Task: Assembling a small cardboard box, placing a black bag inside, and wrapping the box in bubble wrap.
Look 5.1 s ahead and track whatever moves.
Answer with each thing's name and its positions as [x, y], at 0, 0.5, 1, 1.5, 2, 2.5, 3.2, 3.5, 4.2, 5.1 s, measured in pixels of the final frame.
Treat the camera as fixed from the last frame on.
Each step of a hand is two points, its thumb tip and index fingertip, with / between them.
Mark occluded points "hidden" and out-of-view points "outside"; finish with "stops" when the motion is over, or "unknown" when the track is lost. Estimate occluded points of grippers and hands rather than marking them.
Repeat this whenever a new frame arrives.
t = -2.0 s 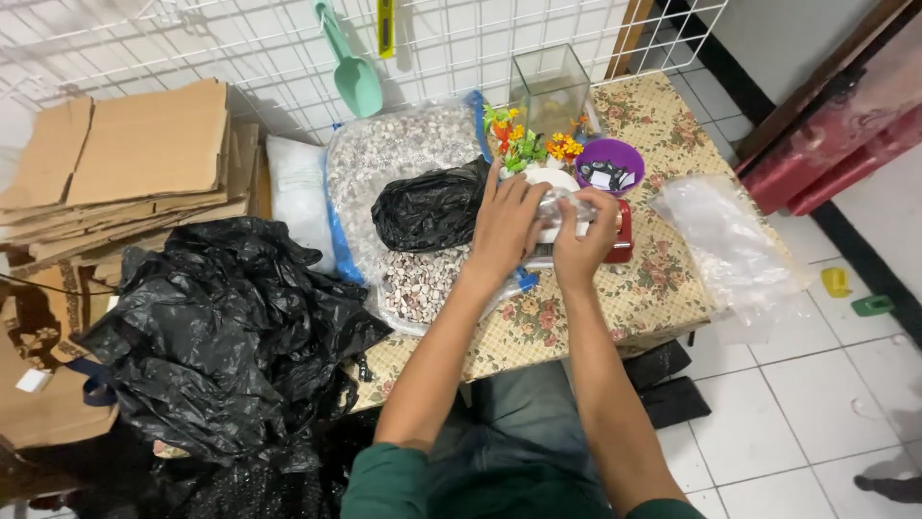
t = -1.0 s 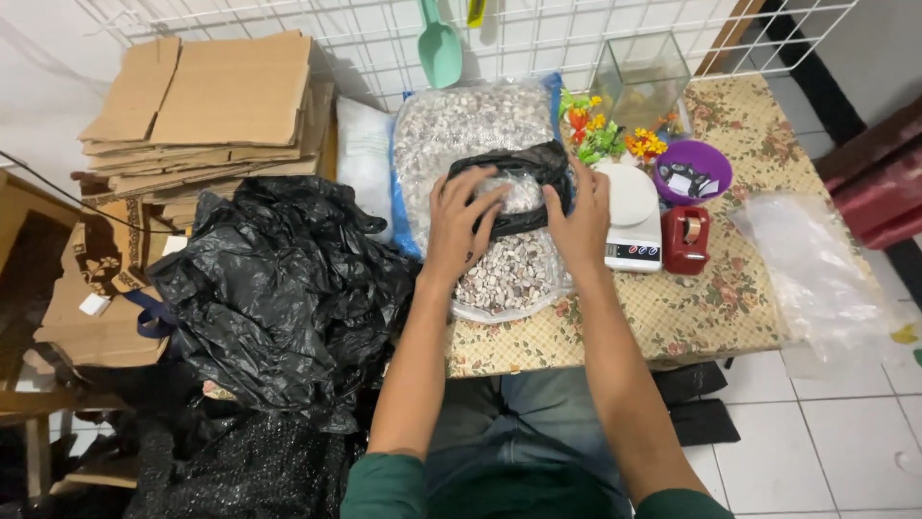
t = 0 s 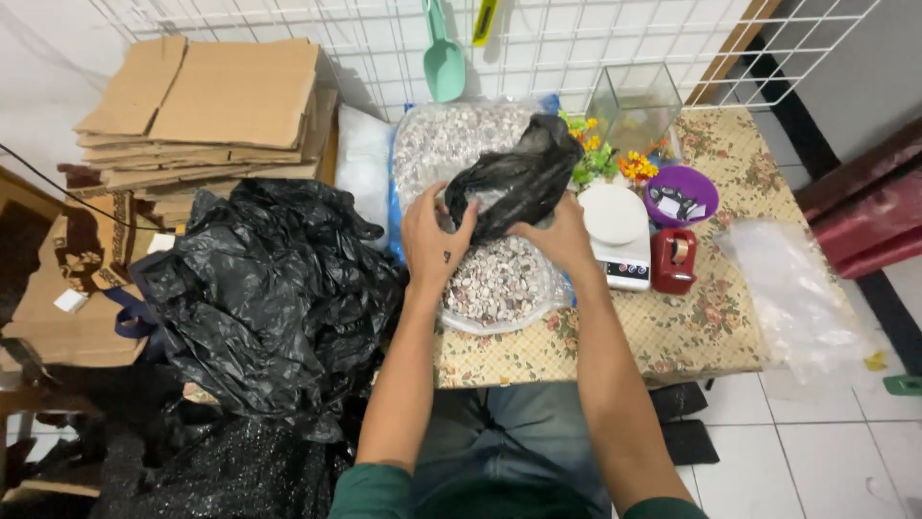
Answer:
small black plastic bag: [516, 182] [514, 187] [515, 186] [519, 188] [523, 190] [504, 181] [477, 193] [525, 159] [455, 159] [459, 165]
left hand: [476, 203]/[447, 183] [433, 156]/[448, 146] [466, 150]/[422, 120] [466, 99]/[458, 136] [520, 227]/[457, 155] [462, 194]/[472, 181] [404, 184]/[415, 166] [511, 220]/[475, 169] [439, 172]/[432, 178] [429, 192]/[426, 181]
right hand: [501, 230]/[534, 179] [509, 213]/[525, 183] [544, 197]/[554, 180] [600, 179]/[582, 151] [592, 178]/[589, 175] [573, 203]/[554, 145] [517, 203]/[512, 200] [557, 178]/[555, 165] [576, 171]/[561, 163] [550, 183]/[550, 173]

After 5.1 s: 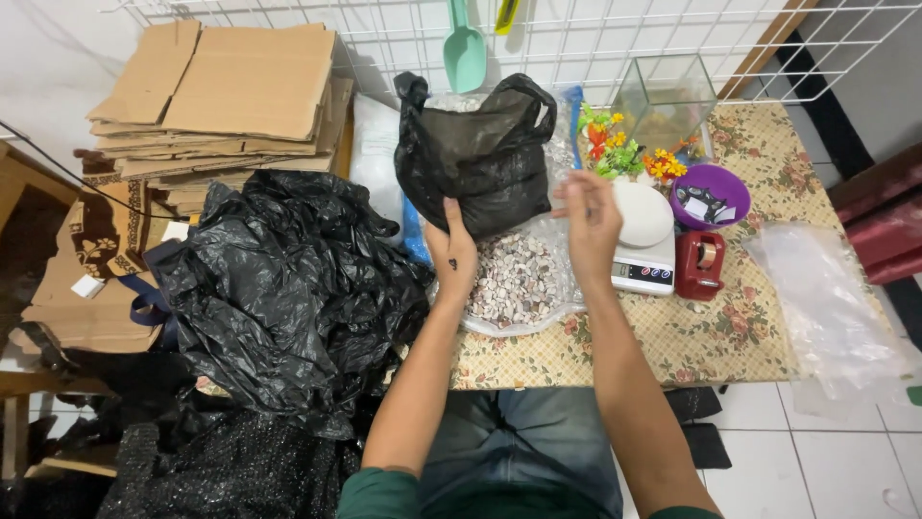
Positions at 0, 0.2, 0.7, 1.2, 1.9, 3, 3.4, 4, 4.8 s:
small black plastic bag: [477, 164] [479, 167] [528, 153] [506, 170] [511, 182] [513, 196] [506, 210] [496, 238] [533, 181]
left hand: [446, 192]/[442, 180] [465, 196]/[472, 189] [493, 195]/[494, 192] [498, 212]/[500, 188] [487, 205]/[468, 200] [526, 209]/[498, 193] [466, 189]/[445, 180] [464, 198]/[478, 197] [460, 194]/[434, 176]
right hand: [572, 186]/[573, 175] [506, 212]/[513, 184] [553, 190]/[566, 159] [544, 205]/[526, 199] [536, 212]/[527, 200] [519, 215]/[525, 225] [509, 220]/[514, 225] [493, 264]/[498, 247] [603, 183]/[584, 224]

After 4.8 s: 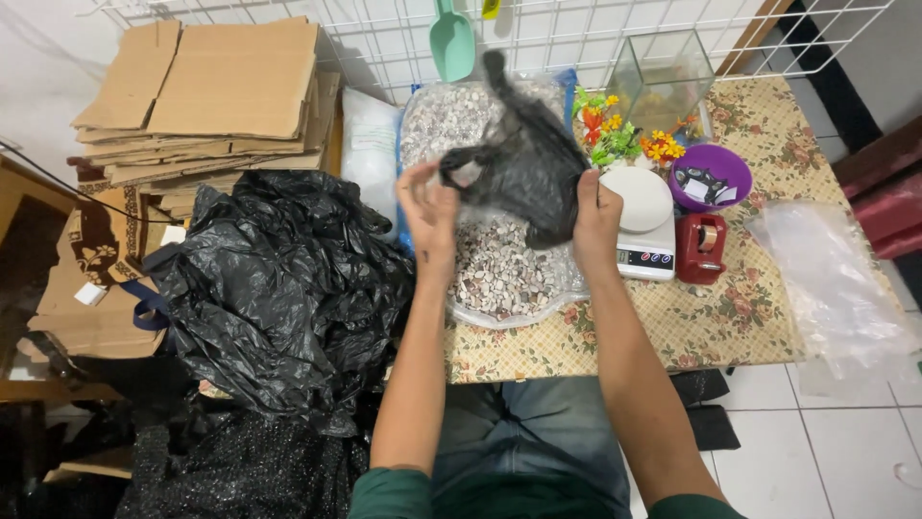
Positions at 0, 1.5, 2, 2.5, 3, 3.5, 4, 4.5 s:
small black plastic bag: [529, 170] [498, 150] [505, 155] [502, 162] [504, 168] [499, 181] [493, 185] [508, 188]
left hand: [453, 186]/[426, 169] [512, 212]/[507, 190] [517, 210]/[513, 175] [500, 195]/[513, 186] [501, 191]/[506, 175] [509, 204]/[505, 194] [506, 192]/[477, 159] [503, 194]/[503, 181]
right hand: [601, 169]/[582, 212] [530, 187]/[522, 173] [532, 190]/[514, 182] [515, 201]/[512, 198] [518, 202]/[516, 204] [513, 209]/[517, 186] [512, 205]/[507, 206] [514, 208]/[530, 184]

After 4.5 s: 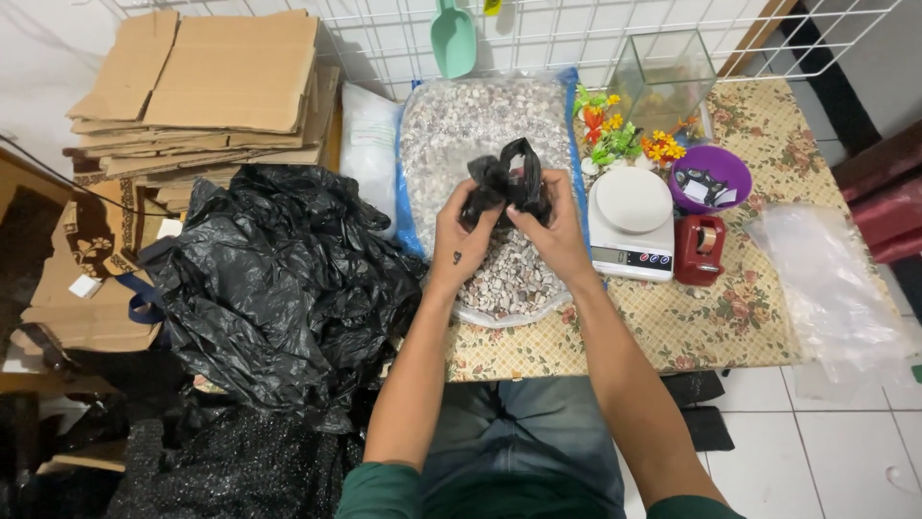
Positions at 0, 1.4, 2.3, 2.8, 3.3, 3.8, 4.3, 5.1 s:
small black plastic bag: [506, 186] [506, 208] [607, 231] [598, 228] [605, 223] stops
small cardboard box: [196, 69] [196, 69] [196, 69] [196, 69] [196, 69] [196, 69] [196, 65] [504, 83]
left hand: [501, 193]/[501, 179] [502, 196]/[505, 198] [595, 234]/[609, 231] [603, 246]/[611, 234] [401, 236]/[415, 221] [332, 228]/[311, 205] [311, 226]/[259, 209] [335, 186]/[312, 158]
right hand: [512, 206]/[528, 183] [518, 216]/[530, 180] [607, 234]/[615, 209] [612, 230]/[610, 203] [494, 211]/[492, 193] [254, 144]/[227, 110] [263, 107]/[246, 93] [620, 134]/[631, 114]

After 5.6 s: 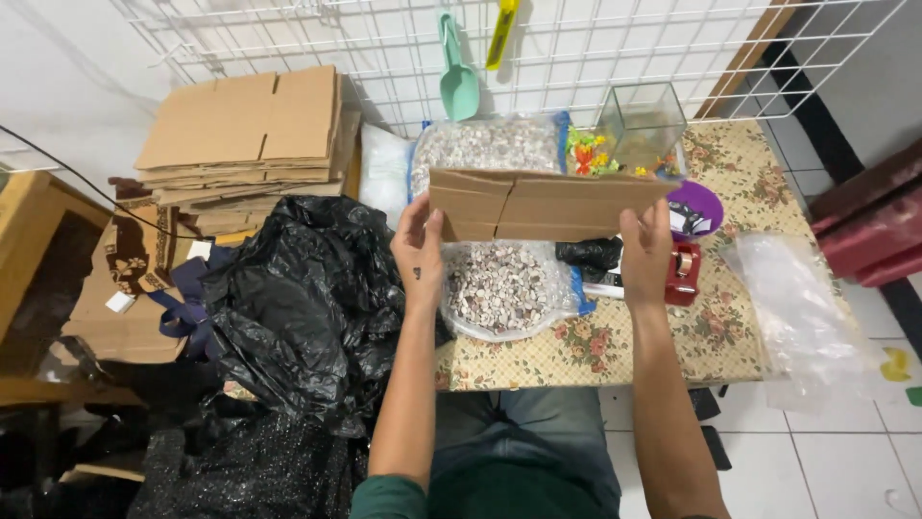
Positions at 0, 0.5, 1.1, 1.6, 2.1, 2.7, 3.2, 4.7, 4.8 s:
small cardboard box: [547, 206] [505, 179] [509, 173] [491, 183] [493, 184] [505, 188] [501, 195] [490, 183] [494, 181]
left hand: [442, 212]/[432, 192] [408, 196]/[382, 174] [413, 216]/[416, 168] [427, 240]/[402, 179] [446, 187]/[458, 173] [452, 173]/[443, 131] [434, 231]/[456, 184] [452, 212]/[442, 183] [452, 211]/[445, 190]
right hand: [618, 208]/[655, 175] [622, 178]/[623, 132] [572, 198]/[582, 166] [587, 212]/[574, 170] [591, 198]/[574, 159] [571, 181]/[568, 160] [560, 191]/[577, 159] [538, 199]/[561, 165] [543, 195]/[565, 161]

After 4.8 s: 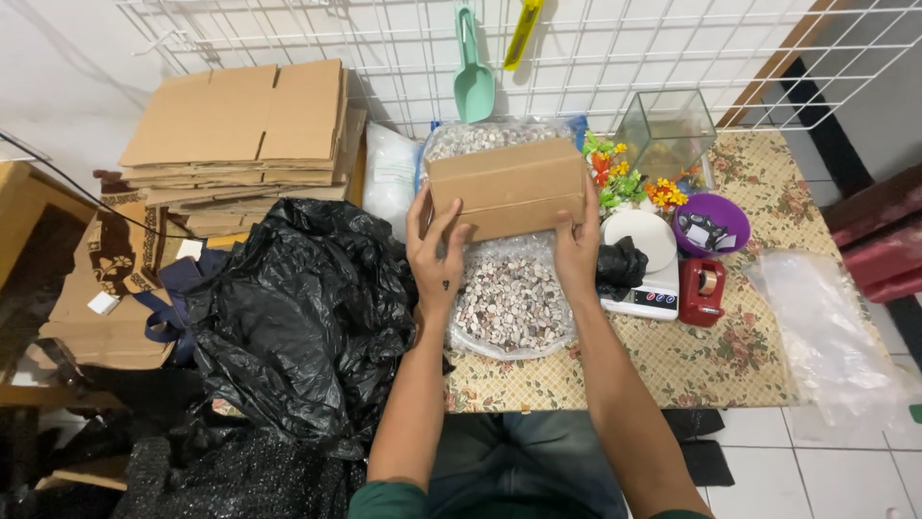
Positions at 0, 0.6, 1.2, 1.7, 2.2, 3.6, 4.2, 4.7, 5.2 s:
small cardboard box: [507, 190] [520, 181] [517, 179] [477, 188] [485, 209] [497, 213] [503, 212] [502, 210] [515, 203]
left hand: [464, 224]/[456, 201] [462, 224]/[433, 193] [468, 228]/[447, 203] [434, 216]/[400, 216] [441, 215]/[405, 189] [460, 296]/[465, 227] [481, 253]/[454, 230] [423, 224]/[451, 237] [477, 179]/[472, 107]
right hand: [562, 210]/[587, 172] [597, 226]/[595, 181] [601, 199]/[567, 181] [500, 279]/[554, 184] [501, 302]/[519, 197] [530, 254]/[509, 224] [521, 252]/[564, 220] [533, 247]/[565, 215] [537, 247]/[565, 209]

